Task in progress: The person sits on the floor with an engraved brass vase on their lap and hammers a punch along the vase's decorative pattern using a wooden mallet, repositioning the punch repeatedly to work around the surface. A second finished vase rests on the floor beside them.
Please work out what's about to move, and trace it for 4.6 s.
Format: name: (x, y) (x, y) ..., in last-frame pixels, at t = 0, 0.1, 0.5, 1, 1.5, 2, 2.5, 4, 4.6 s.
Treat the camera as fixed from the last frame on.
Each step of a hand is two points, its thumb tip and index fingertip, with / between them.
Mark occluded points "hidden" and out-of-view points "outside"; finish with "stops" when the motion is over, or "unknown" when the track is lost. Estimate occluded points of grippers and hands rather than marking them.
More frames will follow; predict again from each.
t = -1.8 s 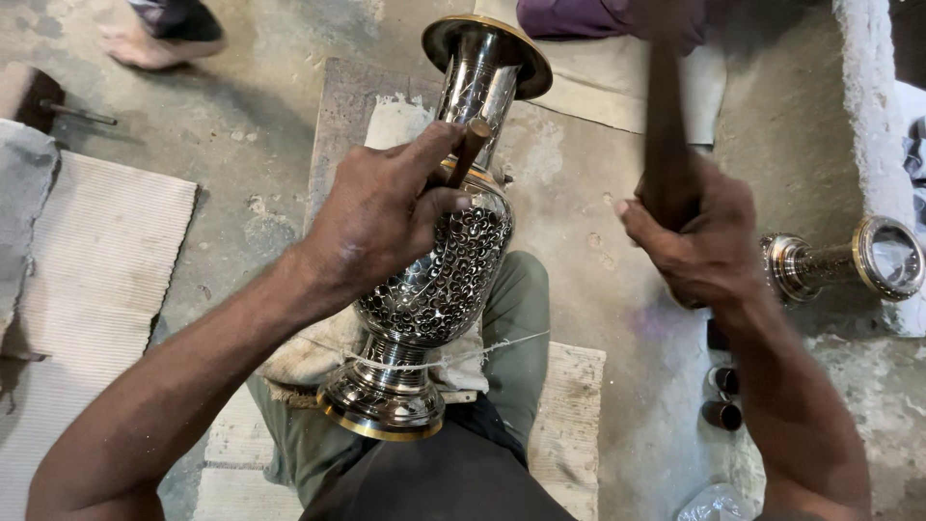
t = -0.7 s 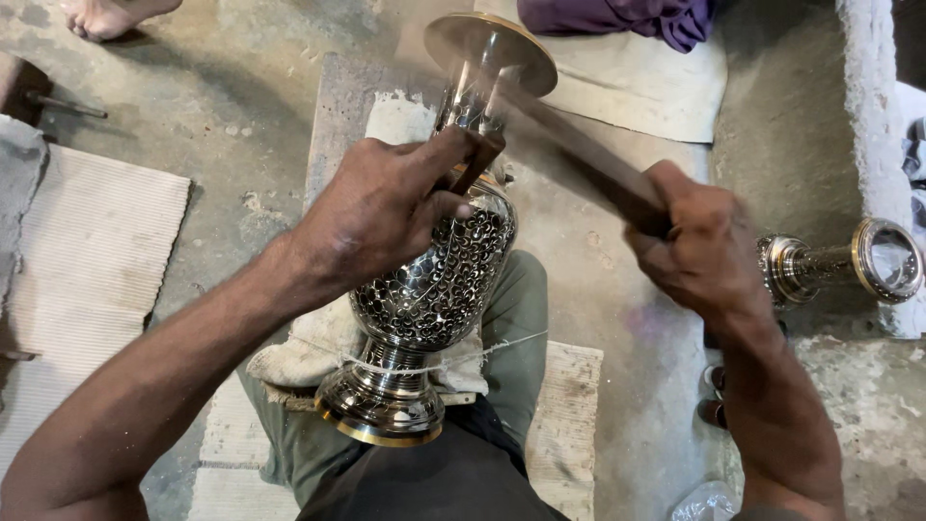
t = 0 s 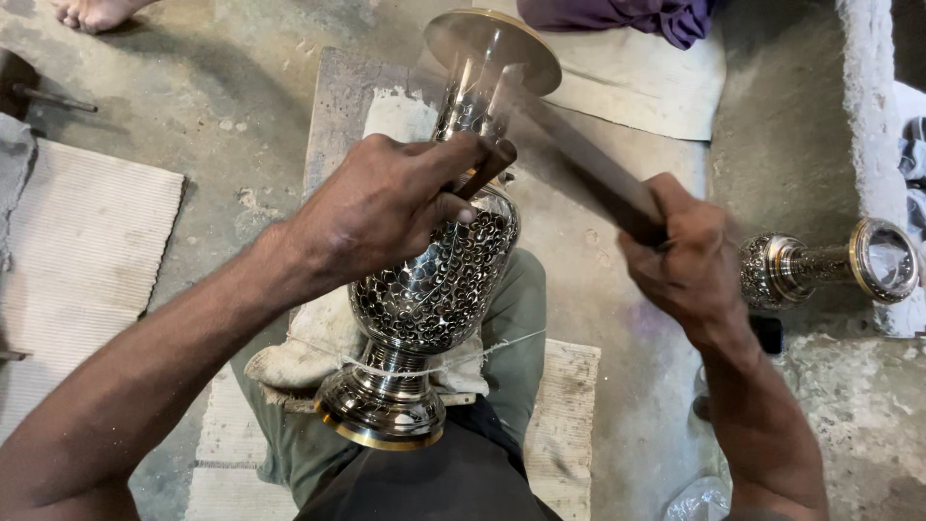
metal punch: (485, 171) (486, 172) (490, 179) (495, 188) (493, 190) (488, 182) (493, 189) (508, 218) (506, 222)
wooden mallet stick: (572, 156) (592, 131) (633, 134) (733, 143) (713, 126) (643, 163) (731, 140) (713, 204) (699, 210)
left hand: (472, 209)/(493, 151) (473, 210)/(497, 150) (473, 211)/(497, 167) (476, 217)/(507, 173) (469, 222)/(517, 173) (467, 219)/(497, 170) (476, 210)/(509, 169) (470, 217)/(519, 207) (476, 214)/(520, 206)
right hand: (611, 215)/(632, 213) (611, 217)/(631, 214) (618, 225)/(634, 222) (628, 226)/(649, 217) (626, 231)/(642, 219) (634, 240)/(644, 227) (633, 274)/(647, 259) (614, 260)/(628, 249) (612, 263)/(625, 252)

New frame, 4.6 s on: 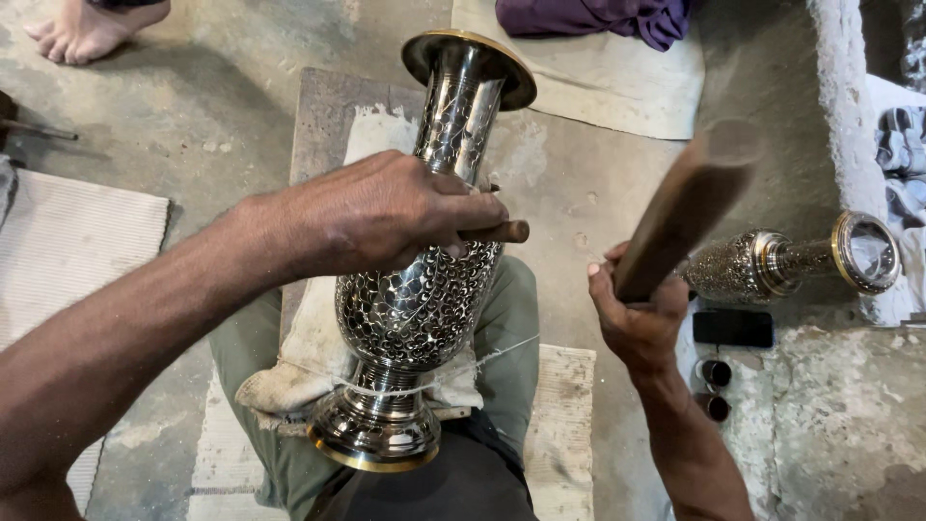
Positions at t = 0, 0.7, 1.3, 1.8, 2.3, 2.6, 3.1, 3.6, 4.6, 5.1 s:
metal punch: (493, 233) (492, 218) (492, 186) (488, 187) (491, 190) (494, 194) (497, 195) (500, 181) (487, 213) (486, 209)
wooden mallet stick: (684, 211) (625, 247) (771, 182) (663, 147) (589, 191) (630, 207) (631, 184) (591, 198) (629, 203) (687, 210)
left hand: (463, 227)/(506, 216) (453, 212)/(495, 207) (468, 216)/(488, 176) (461, 216)/(487, 173) (464, 214)/(495, 183) (460, 210)/(499, 177) (473, 212)/(487, 187) (477, 207)/(488, 173) (462, 239)/(507, 196) (467, 231)/(505, 194)
right hand: (602, 266)/(614, 255) (607, 277)/(627, 259) (620, 254)/(633, 237) (603, 244)/(614, 232) (605, 252)/(616, 242) (613, 253)/(624, 241) (621, 260)/(636, 252) (624, 263)/(641, 250) (619, 280)/(638, 274) (624, 276)/(634, 270)

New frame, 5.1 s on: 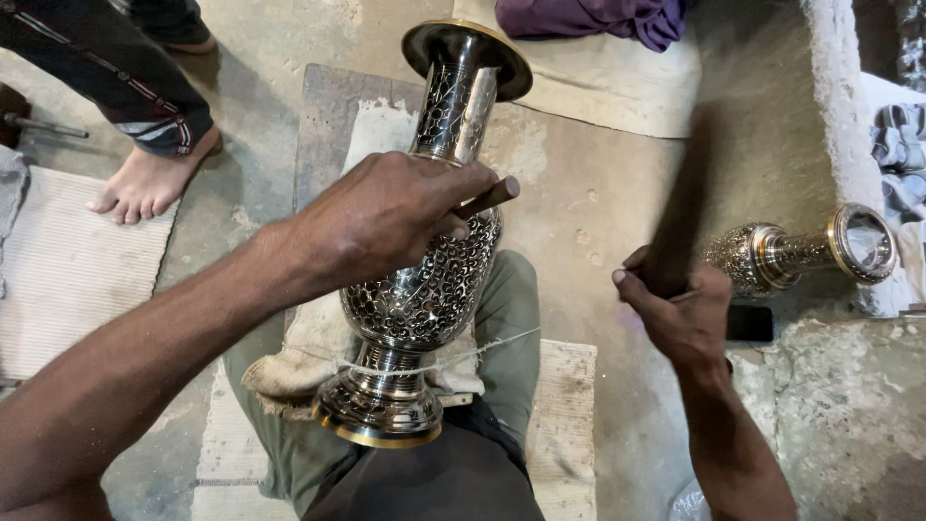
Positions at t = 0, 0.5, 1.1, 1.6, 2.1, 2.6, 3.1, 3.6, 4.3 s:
metal punch: (486, 200) (489, 198) (484, 204) (475, 184) (475, 186) (480, 187) (477, 193) (468, 191) (488, 268)
wooden mallet stick: (684, 203) (661, 209) (577, 212) (610, 192) (576, 193) (631, 168) (570, 191) (609, 152) (689, 261)
left hand: (468, 222)/(505, 186) (470, 221)/(498, 188) (456, 216)/(510, 180) (460, 219)/(490, 172) (463, 214)/(495, 170) (462, 221)/(500, 169) (458, 221)/(496, 176) (453, 219)/(480, 179) (448, 270)/(499, 257)
right hand: (624, 269)/(633, 263) (619, 277)/(634, 265) (624, 266)/(635, 262) (626, 255)/(644, 248) (625, 252)/(637, 241) (611, 247)/(622, 245) (618, 244)/(630, 226) (614, 235)/(628, 223) (581, 314)/(592, 308)

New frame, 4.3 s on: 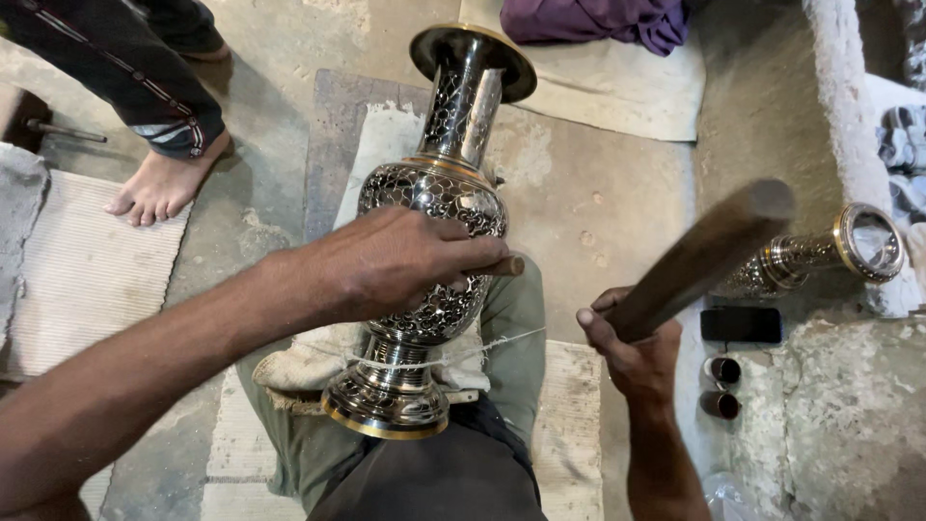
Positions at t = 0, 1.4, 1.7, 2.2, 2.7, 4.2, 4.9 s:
metal punch: (493, 266) (493, 280) (493, 282) (497, 281) (499, 267) (483, 263) (365, 118)
wooden mallet stick: (694, 260) (572, 300) (663, 295) (594, 301) (660, 297) (720, 256) (560, 259)
left hand: (454, 268)/(505, 255) (452, 275)/(503, 268) (458, 270)/(509, 268) (450, 261)/(513, 265) (456, 273)/(514, 253) (445, 277)/(492, 252) (400, 137)/(393, 109)
right hand: (586, 314)/(597, 308) (591, 328)/(600, 320) (593, 325)/(603, 321) (593, 328)/(601, 320) (597, 327)/(604, 323) (562, 341)/(584, 321) (511, 349)/(527, 293)

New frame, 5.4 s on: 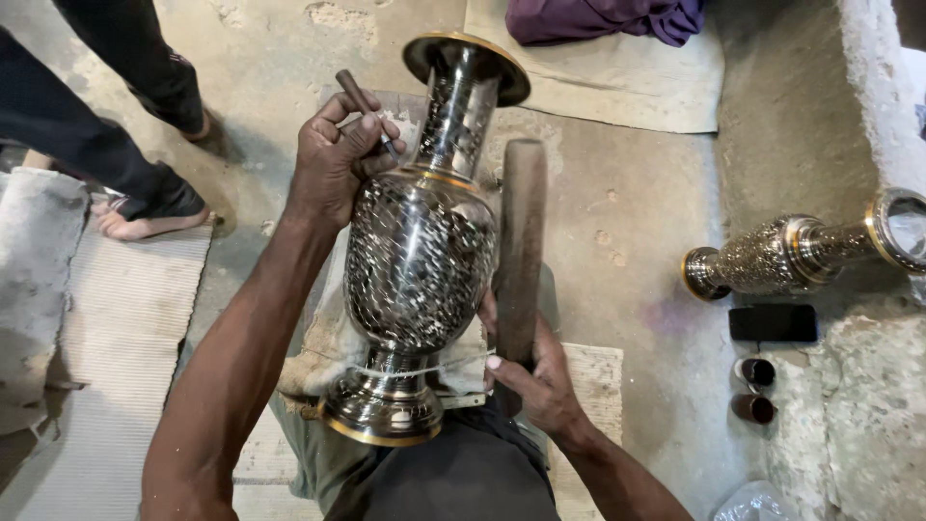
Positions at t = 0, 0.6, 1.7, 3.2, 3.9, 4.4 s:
large engraved brass vase: (422, 250) (403, 250) (414, 246) stops
metal punch: (368, 113) (318, 139) hidden (366, 340) (376, 307) (384, 281)
wooden mallet stick: (518, 268) (453, 249) (459, 295) (458, 260) (491, 256) (593, 159)
left hand: (390, 85)/(391, 75) (338, 145)/(328, 126) (381, 327)/(372, 299) (401, 316)/(382, 301) (388, 306)/(372, 284) (415, 298)/(407, 265)
right hand: (490, 362)/(492, 306) (466, 347)/(473, 300) (604, 242)/(602, 214) (592, 226)/(578, 197) (610, 233)/(597, 196) (605, 261)/(591, 206)

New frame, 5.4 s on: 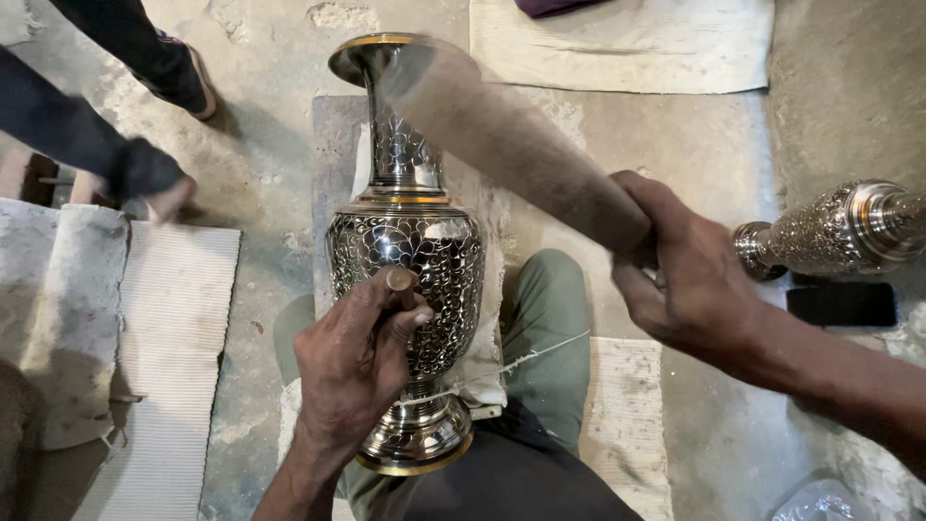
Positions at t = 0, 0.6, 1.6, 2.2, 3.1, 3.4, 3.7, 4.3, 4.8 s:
metal punch: (398, 291) (403, 287) (405, 290) (414, 268) (423, 264) (420, 274) (427, 262) (412, 267) (451, 253)
wooden mallet stick: (528, 156) (537, 222) (548, 246) (554, 219) (584, 196) (556, 232) (604, 190) (565, 205) (590, 224)
left hand: (418, 306)/(409, 274) (419, 312)/(412, 287) (419, 302)/(407, 267) (425, 293)/(419, 245) (424, 290)/(422, 243) (421, 291)/(424, 245) (409, 291)/(420, 237) (426, 300)/(415, 259) (437, 277)/(450, 258)
right hand: (631, 249)/(595, 198) (631, 235)/(600, 194) (665, 244)/(637, 198) (648, 235)/(641, 195) (641, 239)/(646, 182) (644, 238)/(638, 188) (643, 245)/(643, 179) (652, 219)/(640, 176) (623, 297)/(645, 232)

